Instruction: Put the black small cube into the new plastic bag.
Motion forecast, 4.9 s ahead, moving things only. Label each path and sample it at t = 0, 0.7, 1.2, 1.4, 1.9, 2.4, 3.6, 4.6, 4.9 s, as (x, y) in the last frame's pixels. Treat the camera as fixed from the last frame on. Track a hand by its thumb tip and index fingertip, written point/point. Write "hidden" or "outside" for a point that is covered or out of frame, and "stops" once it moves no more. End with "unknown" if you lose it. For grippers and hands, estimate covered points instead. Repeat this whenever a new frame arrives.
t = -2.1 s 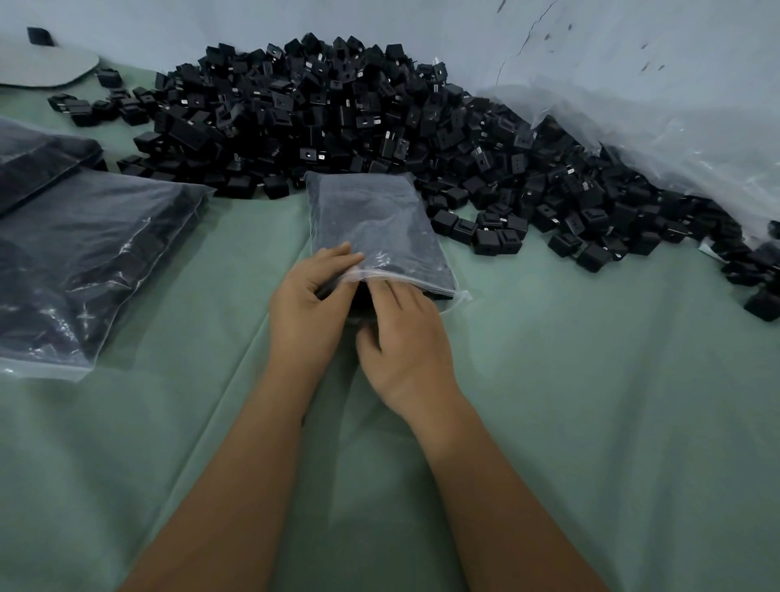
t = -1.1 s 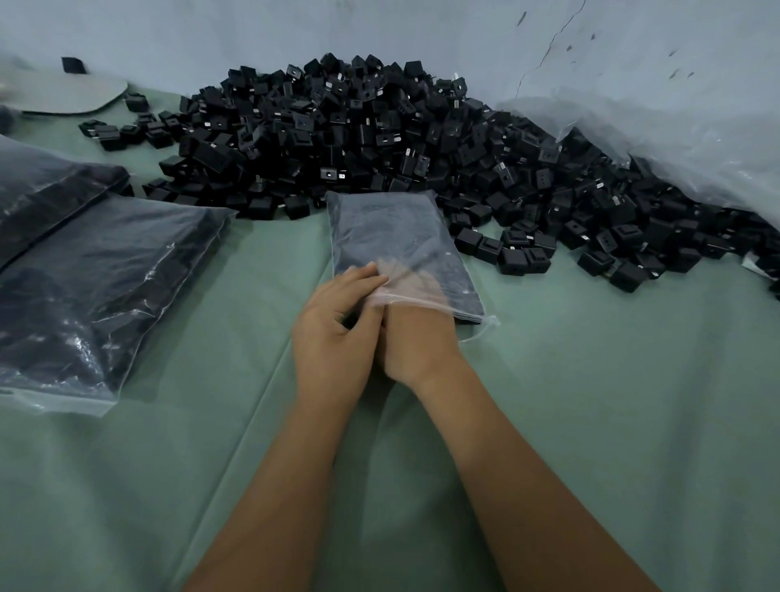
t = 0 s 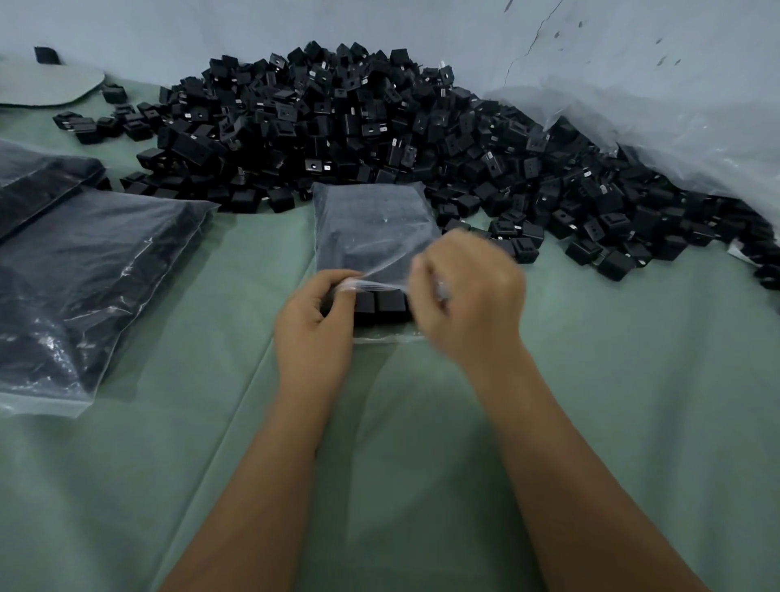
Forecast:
small black cube charger: (525, 249) (501, 265) (394, 305) (388, 313) hidden hidden hidden hidden hidden
small black cube charger: (500, 258) (500, 258) (500, 258) (500, 258) (500, 258) (500, 258) (515, 276) (500, 290) (418, 306)
left hand: (347, 284)/(365, 278) (354, 287)/(372, 286) (369, 295)/(365, 264) (367, 305)/(368, 272) (362, 291)/(366, 267) (359, 286)/(368, 260) (359, 285)/(371, 279) stops
right hand: (429, 248)/(429, 276) (495, 276)/(503, 244) (393, 296)/(407, 297) (414, 303)/(411, 313) (392, 331)/(389, 303) (355, 295)/(367, 311) (502, 276)/(515, 254) (523, 302)/(507, 290) (442, 304)/(438, 312)

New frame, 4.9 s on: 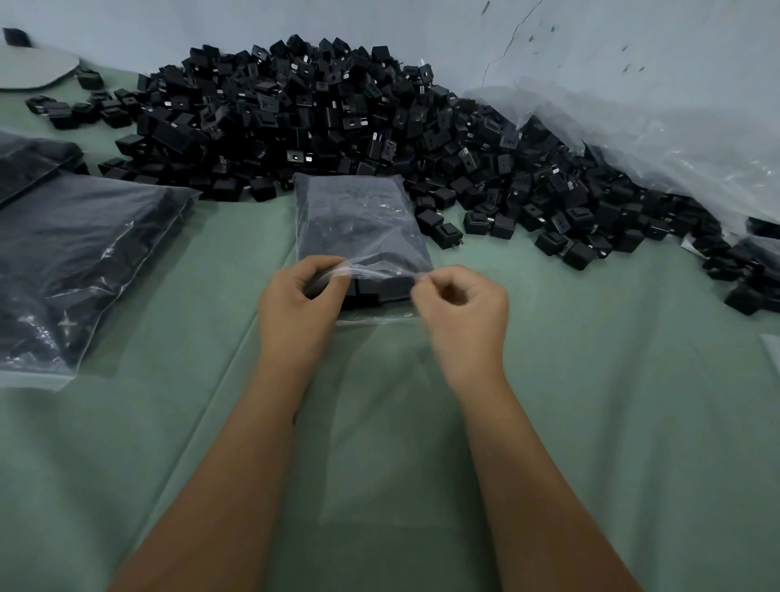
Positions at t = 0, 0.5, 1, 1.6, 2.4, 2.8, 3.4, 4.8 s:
small black cube charger: (392, 286) (364, 283) hidden hidden hidden hidden hidden hidden
small black cube charger: (446, 234) (446, 234) (446, 234) (446, 234) (448, 233) (422, 282) (365, 278) hidden
left hand: (343, 269)/(351, 261) (334, 263)/(342, 250) (342, 264)/(349, 245) (339, 264)/(347, 250) (336, 266)/(352, 269) (335, 267)/(351, 270) (334, 261)/(352, 249) (338, 262)/(350, 250)
right hand: (416, 285)/(412, 291) (364, 299)/(368, 293) (348, 288)/(364, 271) (352, 271)/(351, 285) (463, 235)/(448, 252) (483, 259)/(444, 274) (374, 310)/(375, 288) (349, 277)/(343, 274)

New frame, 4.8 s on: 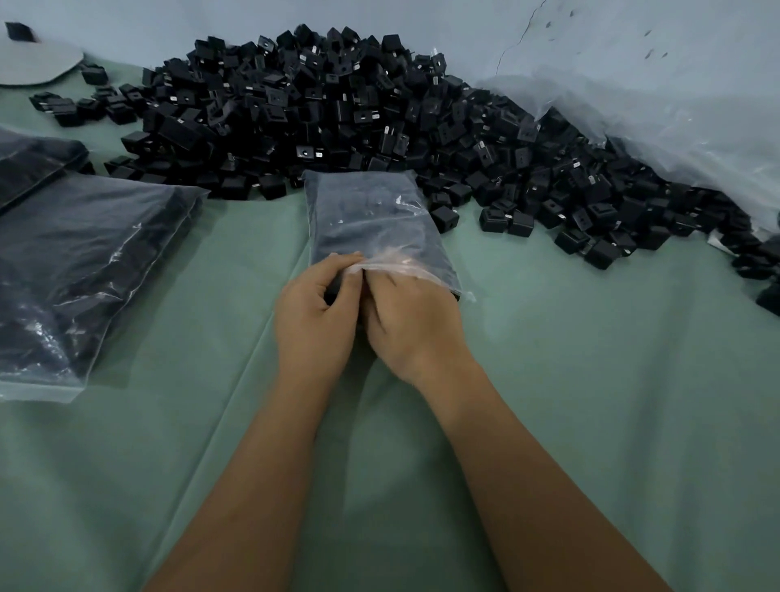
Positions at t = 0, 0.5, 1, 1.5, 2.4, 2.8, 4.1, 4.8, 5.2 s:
small black cube charger: (601, 253) (544, 249) (499, 247) (396, 297) (375, 292) hidden hidden hidden hidden
small black cube charger: (444, 217) (444, 217) (444, 217) (444, 217) (444, 217) (444, 217) (444, 217) (454, 228) (500, 249)
left hand: (354, 266)/(366, 253) (351, 272)/(371, 273) (353, 273)/(372, 274) (346, 267)/(352, 253) (350, 278)/(350, 261) (352, 277)/(354, 265) (343, 267)/(347, 263) (348, 274)/(352, 281) (351, 272)/(355, 271)
right hand: (365, 282)/(358, 277) (577, 255)/(615, 232) (490, 257)/(497, 236) (384, 297)/(398, 281) (385, 331)/(361, 303) (366, 324)/(357, 284) (399, 271)/(387, 277) (443, 230)/(451, 217) (486, 254)/(500, 229)

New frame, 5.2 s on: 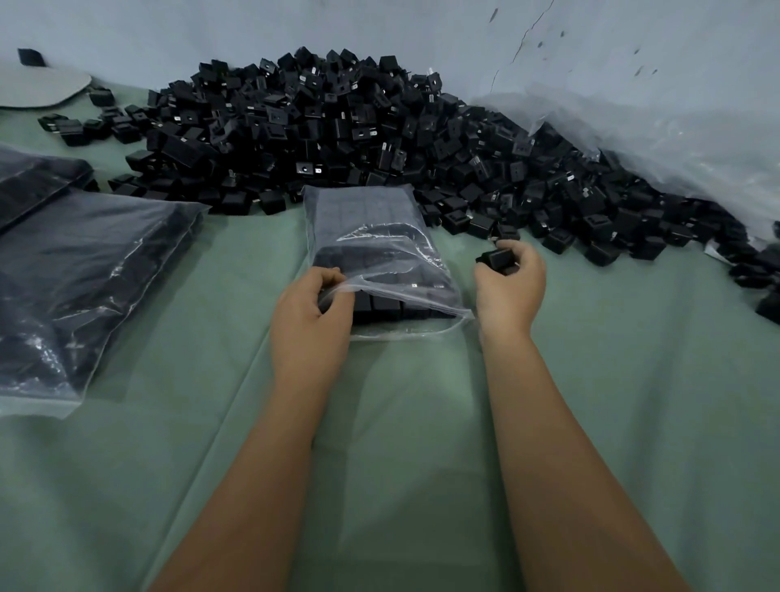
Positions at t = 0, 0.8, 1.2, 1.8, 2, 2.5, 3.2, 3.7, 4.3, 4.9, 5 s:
small black cube charger: (497, 260) (377, 291) (382, 291) hidden hidden hidden hidden hidden hidden hidden hidden
small black cube charger: (507, 232) (507, 232) (507, 232) (507, 232) (507, 232) (505, 236) (480, 258) (385, 286) (397, 283) hidden hidden
left hand: (348, 284)/(353, 283) (345, 282)/(350, 263) (340, 277)/(350, 255) (342, 280)/(367, 264) (345, 283)/(372, 272) (344, 283)/(368, 286) (346, 287)/(365, 281) (356, 274)/(370, 270) stops
right hand: (483, 266)/(497, 240) (386, 314)/(373, 279) (370, 319)/(360, 276) (347, 291)/(345, 285) (341, 301)/(338, 280) (496, 246)/(506, 215) (478, 261)/(491, 236) (388, 310)/(390, 296) (372, 306)/(377, 272) (364, 279)/(370, 270) (362, 279)/(369, 262)

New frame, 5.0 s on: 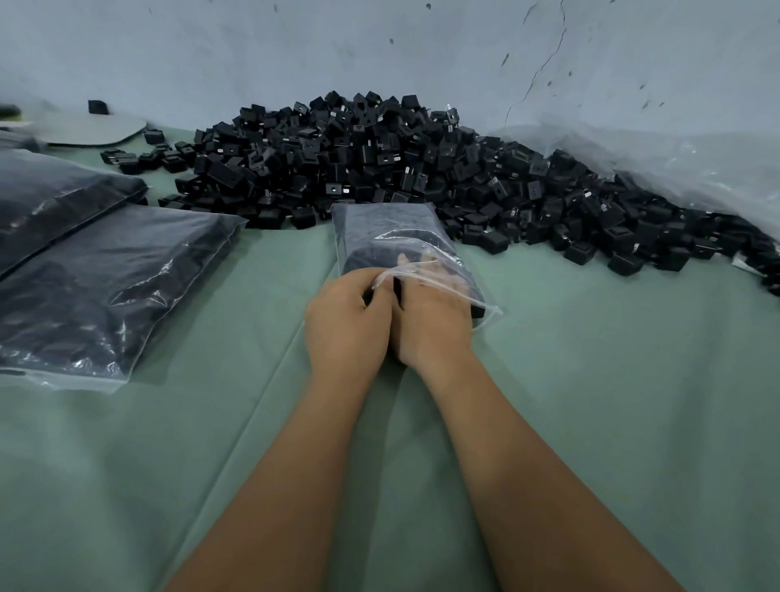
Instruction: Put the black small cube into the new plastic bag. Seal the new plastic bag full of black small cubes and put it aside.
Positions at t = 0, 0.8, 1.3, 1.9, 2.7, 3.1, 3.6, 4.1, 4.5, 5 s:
left hand: (382, 275)/(400, 269) (399, 302)/(402, 291) (406, 313)/(417, 304) (422, 316)/(420, 309) (422, 315)/(422, 307) (415, 324)/(426, 309) (399, 323)/(413, 312) (340, 334)/(337, 324) (330, 323)/(328, 325) (337, 321)/(336, 317)
right hand: (389, 279)/(395, 267) (512, 330)/(497, 300) (493, 310)/(490, 308) (498, 318)/(491, 315) (480, 317)/(480, 315) (495, 299)/(495, 299) (472, 306)/(466, 309) (467, 309)/(466, 309) (468, 309)/(464, 309) (463, 309)/(459, 312)

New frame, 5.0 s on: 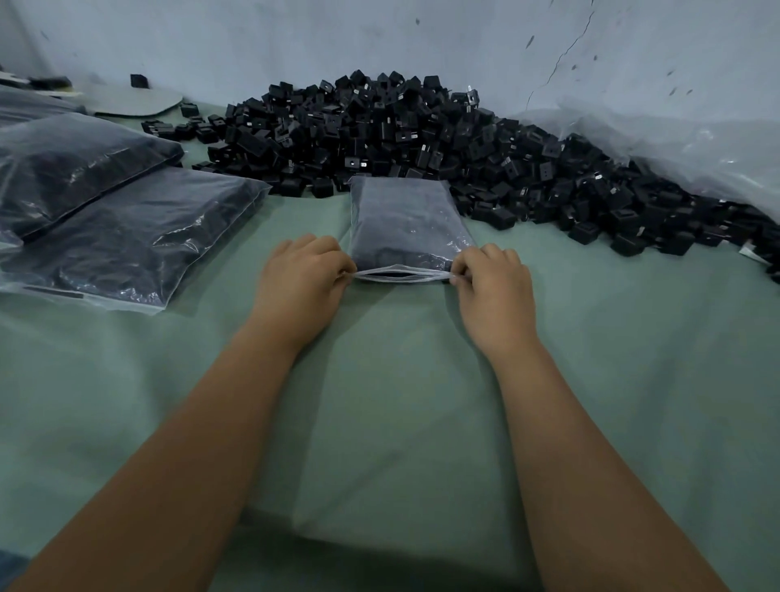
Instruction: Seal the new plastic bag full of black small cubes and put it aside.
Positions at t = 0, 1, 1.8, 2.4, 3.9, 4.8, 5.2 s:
left hand: (346, 275)/(346, 272) (361, 278)/(357, 277) (362, 276)/(359, 276) (374, 280)/(374, 283) (382, 283)/(377, 285) stops
right hand: (462, 272)/(458, 275) (451, 276)/(448, 278) (440, 281)/(437, 282) (422, 276)/(420, 280) (423, 294)/(423, 290) (421, 294)/(422, 290) (419, 290)/(430, 293)

